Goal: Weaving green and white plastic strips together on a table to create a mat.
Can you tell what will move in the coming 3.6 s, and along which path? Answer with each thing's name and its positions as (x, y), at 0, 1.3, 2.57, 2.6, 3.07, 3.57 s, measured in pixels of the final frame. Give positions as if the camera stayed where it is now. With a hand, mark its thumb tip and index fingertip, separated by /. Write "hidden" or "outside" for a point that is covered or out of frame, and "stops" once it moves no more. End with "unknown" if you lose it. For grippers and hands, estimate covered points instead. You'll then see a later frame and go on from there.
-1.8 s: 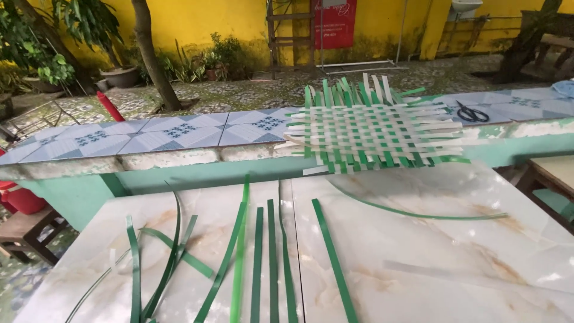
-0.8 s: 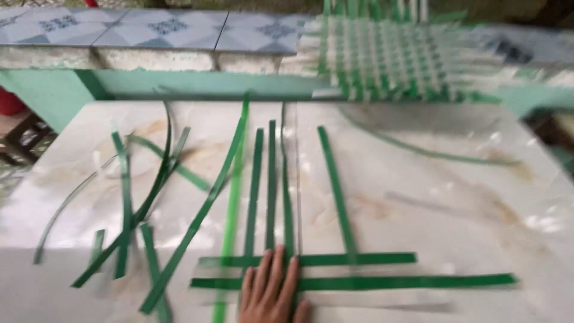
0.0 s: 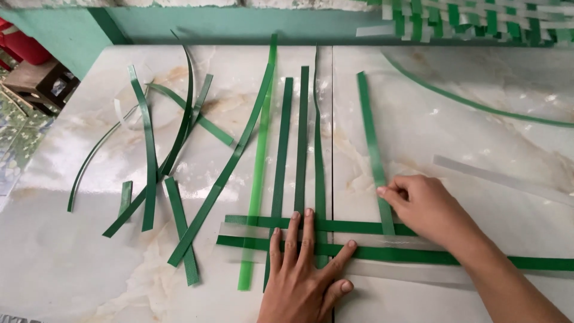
wide green plastic strip: (375, 154) (418, 144) (344, 196) (342, 196) (341, 190) (364, 184)
left hand: (354, 283)/(356, 238) (353, 279)/(355, 237) (344, 275)/(333, 224) (337, 271)/(325, 221) (323, 273)/(322, 222) (329, 268)/(330, 219)
right hand: (380, 189)/(403, 211) (415, 209)/(427, 227) (349, 300)/(333, 204) (346, 299)/(331, 202) (331, 300)/(331, 202) (336, 296)/(337, 195)

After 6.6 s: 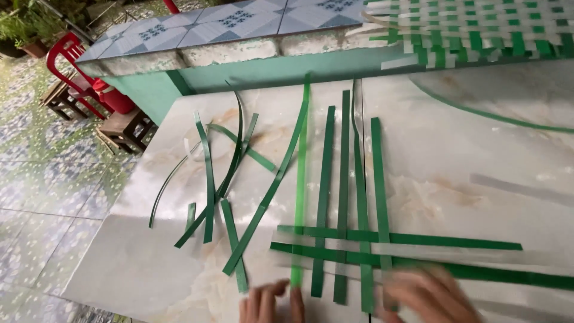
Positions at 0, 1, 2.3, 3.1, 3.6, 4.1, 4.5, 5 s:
left hand: (298, 285)/(287, 280) (324, 291)/(311, 289) (322, 295)/(242, 266) (338, 314)/(337, 284) (339, 317)/(333, 294) (372, 310)/(375, 299) (405, 312)/(398, 303) (396, 316)/(392, 305)
right hand: (378, 314)/(372, 283) (324, 263)/(319, 223) (320, 264)/(316, 224) (325, 260)/(318, 222) (324, 254)/(319, 219) (367, 243)/(361, 209) stops

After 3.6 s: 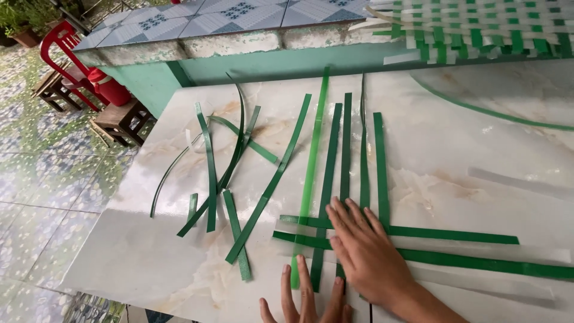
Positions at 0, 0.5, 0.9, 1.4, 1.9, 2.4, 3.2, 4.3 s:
left hand: (344, 300)/(339, 278) (378, 292)/(380, 281) (407, 296)/(401, 286) (398, 299)/(395, 289) (399, 302)/(395, 291) (315, 270)/(292, 253) (301, 258)/(290, 251) (356, 254)/(327, 218)
right hand: (330, 239)/(325, 205) (372, 228)/(366, 196) (373, 229)/(367, 196) (372, 228)/(367, 193) (373, 229)/(367, 194) (372, 230)/(367, 194) (374, 230)/(367, 196) (416, 280)/(404, 235)

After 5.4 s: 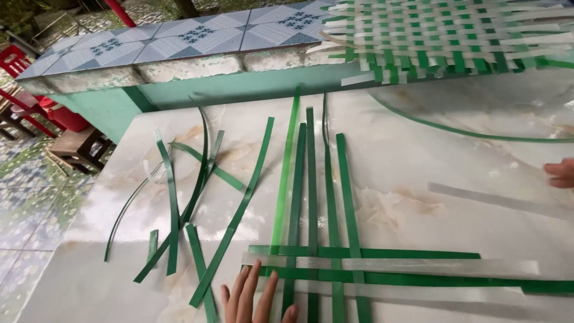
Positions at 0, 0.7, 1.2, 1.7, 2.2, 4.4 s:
translucent white plastic strip: (529, 205) (428, 219) (378, 226) (364, 232) (365, 233) (454, 242)
left hand: (297, 302)/(277, 270) outside/(264, 305) (260, 319)/(255, 304) (254, 316)/(253, 301) (255, 320)/(255, 305) (311, 297)/(320, 299)

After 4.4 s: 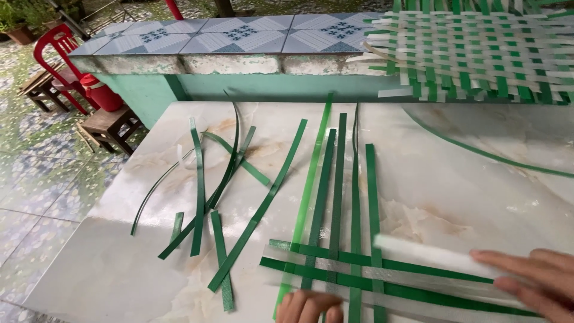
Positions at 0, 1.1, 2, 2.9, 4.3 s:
translucent white plastic strip: (480, 266) (444, 247) (436, 247) stops
left hand: (333, 297)/(340, 302) (384, 278)/(340, 228) (332, 243)/(348, 202) (338, 237)/(354, 212) (341, 248)/(340, 212)
right hand: (500, 283)/(472, 248) (433, 253)/(417, 241) (418, 250)/(403, 245) (416, 252)/(403, 249) (412, 248)/(397, 246)

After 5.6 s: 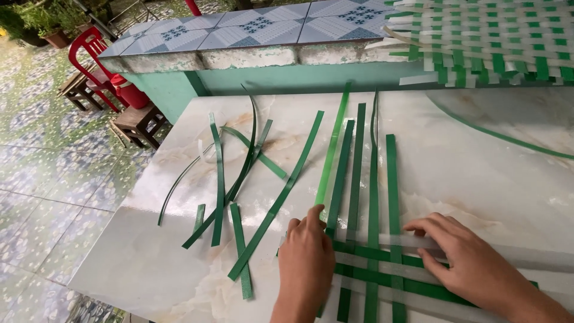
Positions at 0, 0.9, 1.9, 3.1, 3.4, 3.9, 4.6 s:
translucent white plastic strip: (435, 243) (437, 243) (430, 241) (414, 246) stops
left hand: (316, 236)/(322, 209) (337, 232)/(320, 221) (325, 233)/(325, 232) (377, 293)/(343, 256) (366, 280)/(330, 243) (346, 261)/(307, 225) (349, 272)/(314, 223)
right hand: (419, 254)/(401, 236) (431, 254)/(422, 243) (419, 251)/(411, 239) (404, 252)/(395, 243) (409, 256)/(402, 247) (410, 255)/(404, 248) (403, 255)/(394, 240)

